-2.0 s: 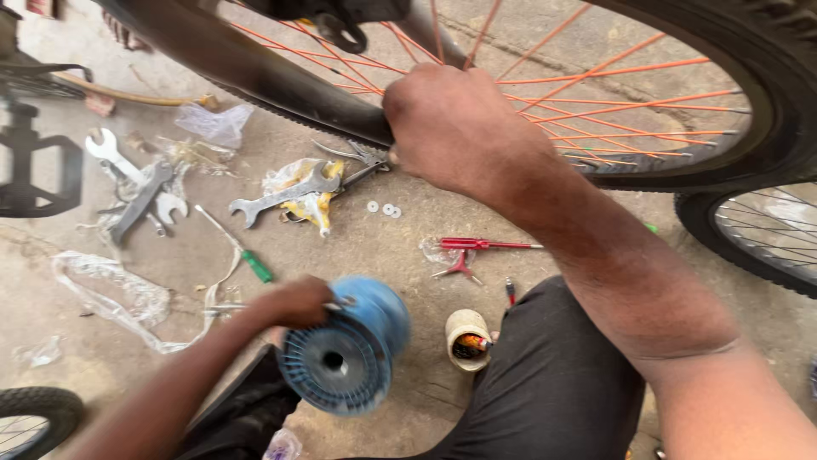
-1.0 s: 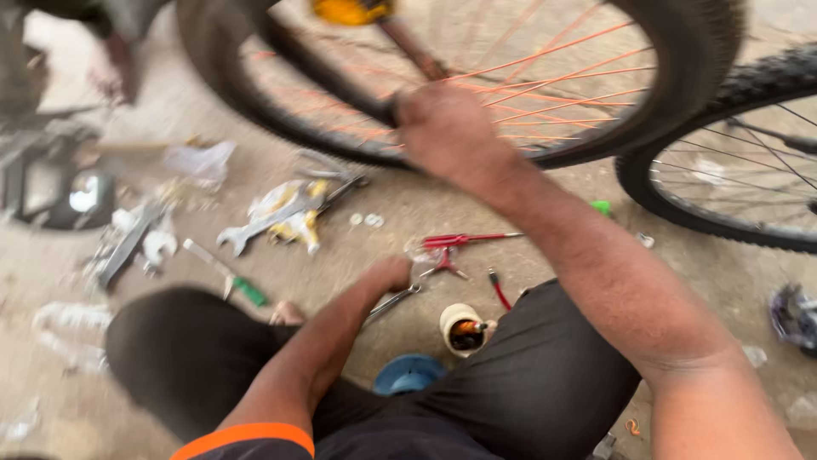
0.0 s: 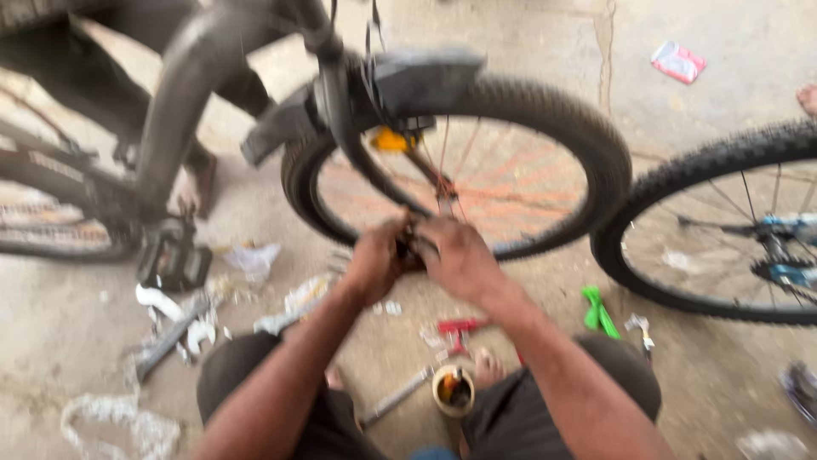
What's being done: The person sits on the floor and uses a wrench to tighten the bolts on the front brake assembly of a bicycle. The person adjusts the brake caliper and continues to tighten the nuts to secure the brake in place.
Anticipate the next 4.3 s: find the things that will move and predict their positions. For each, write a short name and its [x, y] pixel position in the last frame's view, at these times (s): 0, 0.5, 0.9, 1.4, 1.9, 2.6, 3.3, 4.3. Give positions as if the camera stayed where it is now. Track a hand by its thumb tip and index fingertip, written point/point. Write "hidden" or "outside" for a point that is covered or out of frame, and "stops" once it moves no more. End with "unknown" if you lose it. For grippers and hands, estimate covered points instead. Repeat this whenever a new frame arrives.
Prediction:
small black brake pads: [411, 244] [371, 195] [367, 196] [374, 171] [371, 160] [379, 160] [368, 146] [361, 169]
left hand: [402, 210]/[427, 217] [377, 218]/[399, 217] [380, 217]/[407, 222] [377, 211]/[413, 218] [404, 221]/[405, 208] [415, 226]/[411, 212] [405, 217]/[404, 203] [391, 213]/[391, 196]
right hand: [419, 244]/[414, 225] [404, 248]/[404, 219] [410, 253]/[401, 213] [411, 247]/[407, 218] [420, 228]/[417, 213] [424, 206]/[422, 209] [413, 212]/[414, 204] [398, 227]/[400, 199]

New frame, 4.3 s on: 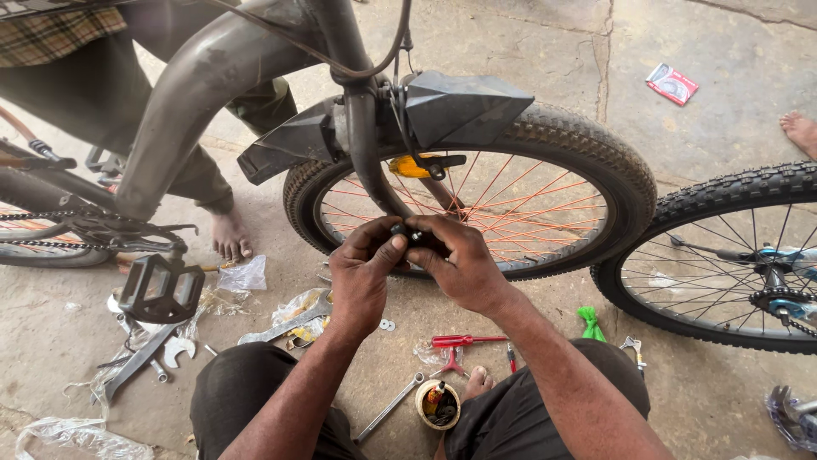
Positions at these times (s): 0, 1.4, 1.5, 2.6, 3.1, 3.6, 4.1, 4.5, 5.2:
small black brake pads: [410, 236] [405, 199] [435, 199] [433, 253] [383, 303] [375, 336] stops
small silver open-ended wrench: hidden hidden hidden hidden hidden hidden hidden [411, 294] [498, 31]
grey bicycle with orange spokes: [360, 118] [368, 107] [370, 106] [384, 184] [384, 184] [384, 184] [384, 184] [369, 112] [375, 111]
left hand: [399, 240]/[398, 220] [415, 156]/[356, 123] [421, 163]/[356, 125] [399, 203]/[387, 195] [381, 239]/[364, 226] [380, 249]/[362, 230] [418, 211]/[344, 158] [434, 156]/[337, 107] [427, 147]/[344, 102]
right hand: [407, 255]/[408, 225] [422, 216]/[427, 190] [433, 209]/[441, 186] [442, 222]/[432, 217] [382, 318]/[385, 303] [340, 347]/[328, 325] [330, 328]/[326, 312] [418, 318]/[404, 311] [479, 31]/[470, 22]

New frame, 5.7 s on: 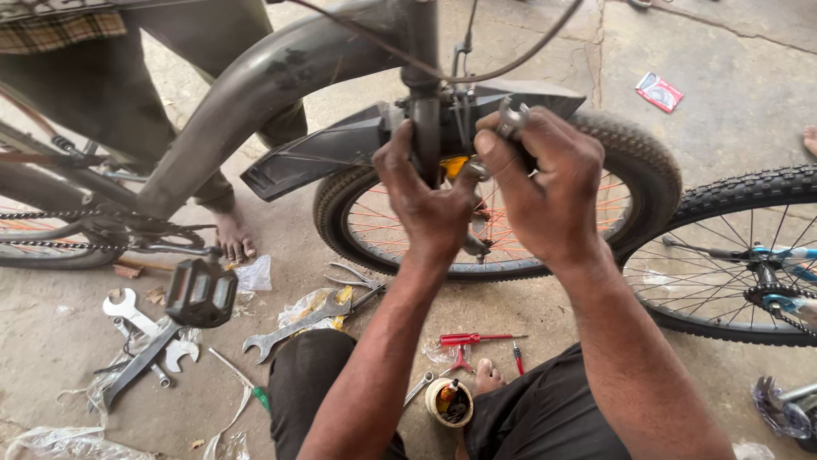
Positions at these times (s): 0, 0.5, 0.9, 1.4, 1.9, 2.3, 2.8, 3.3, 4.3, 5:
small silver open-ended wrench: [498, 138] [461, 113] [499, 196] [487, 196] [640, 134] [617, 147] [474, 206] [476, 170] [520, 167] [478, 105]
grey bicycle with orange spokes: [425, 118] [427, 119] [423, 112] [421, 114] [417, 111] [419, 113] [424, 121] [423, 115] [428, 116] [441, 97]
left hand: [474, 158]/[403, 122] [476, 164]/[408, 129] [390, 108]/[388, 89] [399, 118]/[394, 111] [394, 116]/[396, 111] [402, 113]/[403, 95] [394, 112]/[402, 98] [392, 109]/[399, 97] [421, 170]/[399, 169] [476, 156]/[468, 153]
right hand: [488, 135]/[486, 138] [469, 95]/[465, 87] [497, 193]/[495, 185] [491, 197]/[489, 188] [652, 141]/[660, 135] [615, 141]/[621, 133] [483, 204]/[481, 198] [472, 172]/[473, 161] [528, 165]/[525, 157] [459, 87]/[459, 84]

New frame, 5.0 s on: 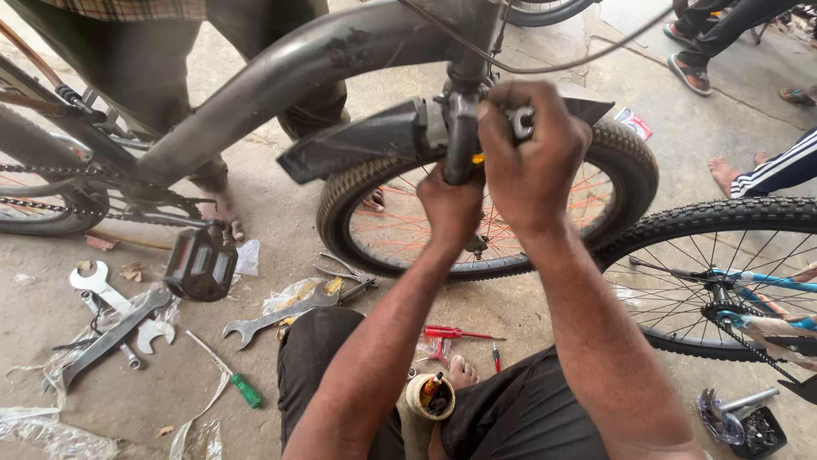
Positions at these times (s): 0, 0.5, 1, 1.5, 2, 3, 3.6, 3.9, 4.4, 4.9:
small silver open-ended wrench: [508, 118] [475, 116] [480, 115] [451, 147] [467, 117] [468, 127] [465, 142] [489, 154] [495, 199] [516, 196]
grey bicycle with orange spokes: [462, 109] [455, 126] [463, 123] [468, 122] [455, 131] [463, 131] [461, 132] [477, 124] stops
left hand: [483, 168]/[474, 165] [435, 186]/[419, 167] [431, 172]/[403, 103] [438, 163]/[407, 109] [438, 170]/[433, 96] [441, 165]/[433, 97] [443, 167]/[434, 97] [450, 172]/[439, 104] [445, 111]/[441, 109] [447, 111]/[442, 103]
right hand: [492, 99]/[493, 96] [471, 104]/[478, 96] [478, 105]/[484, 98] [438, 136]/[446, 129] [470, 116]/[471, 110] [476, 141]/[477, 134] [460, 130]/[458, 126] [522, 157]/[511, 144] [525, 212]/[507, 194] [543, 215]/[533, 192]

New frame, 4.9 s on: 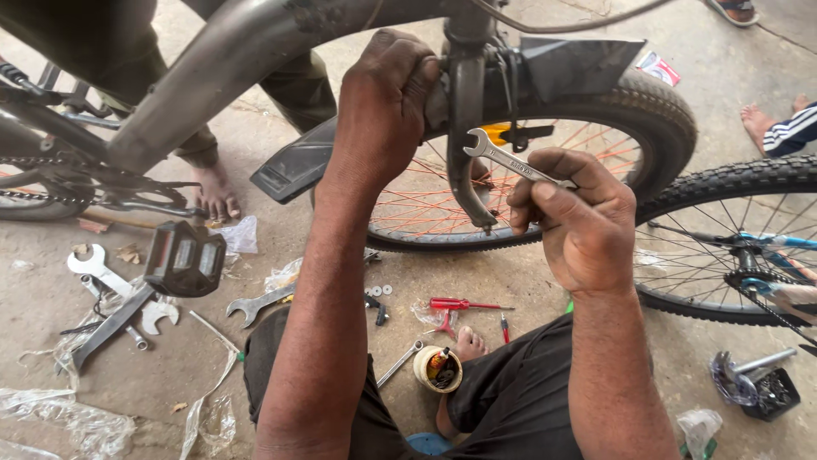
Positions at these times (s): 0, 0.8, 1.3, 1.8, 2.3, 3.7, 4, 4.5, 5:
small silver open-ended wrench: [517, 165] [487, 215] [485, 228] [469, 243] [456, 60] [448, 80] [438, 39] [448, 105] [426, 49]
grey bicycle with orange spokes: [466, 77] [468, 83] [460, 79] [459, 86] [466, 88] [456, 91] [450, 86] [460, 79] [447, 88]
left hand: [436, 62]/[429, 53] [438, 71]/[434, 64] [426, 61]/[425, 60] [427, 146]/[385, 63] [438, 138]/[392, 61] [414, 127]/[383, 67] [426, 122]/[384, 76] stops
right hand: [548, 187]/[537, 160] [501, 196]/[497, 193] [494, 217]/[488, 194] [473, 254]/[465, 228] [470, 51]/[459, 46] [466, 79]/[461, 65] [446, 26]/outside [447, 117]/[470, 101] [456, 52]/[448, 27]

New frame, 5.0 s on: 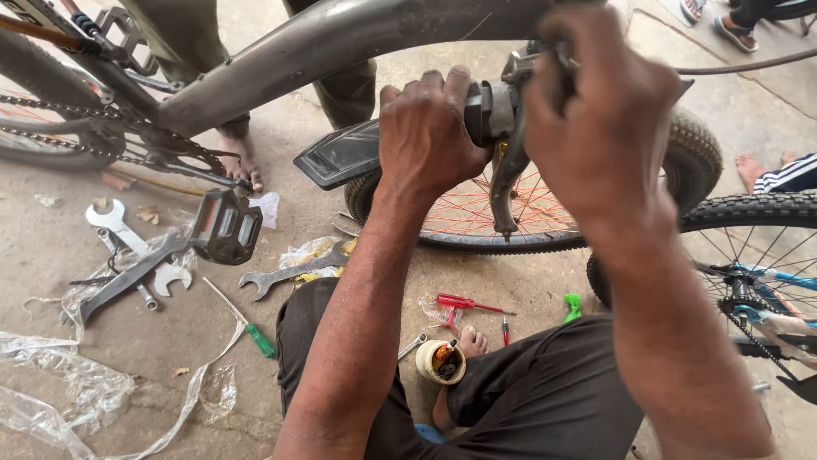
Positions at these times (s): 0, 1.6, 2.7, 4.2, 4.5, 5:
small silver open-ended wrench: [539, 64] hidden [550, 159] [534, 76] [531, 76] [561, 83]
grey bicycle with orange spokes: [521, 102] [529, 102] [534, 102] [534, 106] stops
left hand: [497, 132]/[459, 85] [509, 137]/[462, 83] [501, 156]/[465, 95] [502, 155]/[464, 108] [498, 157]/[467, 98] [498, 160]/[467, 90]

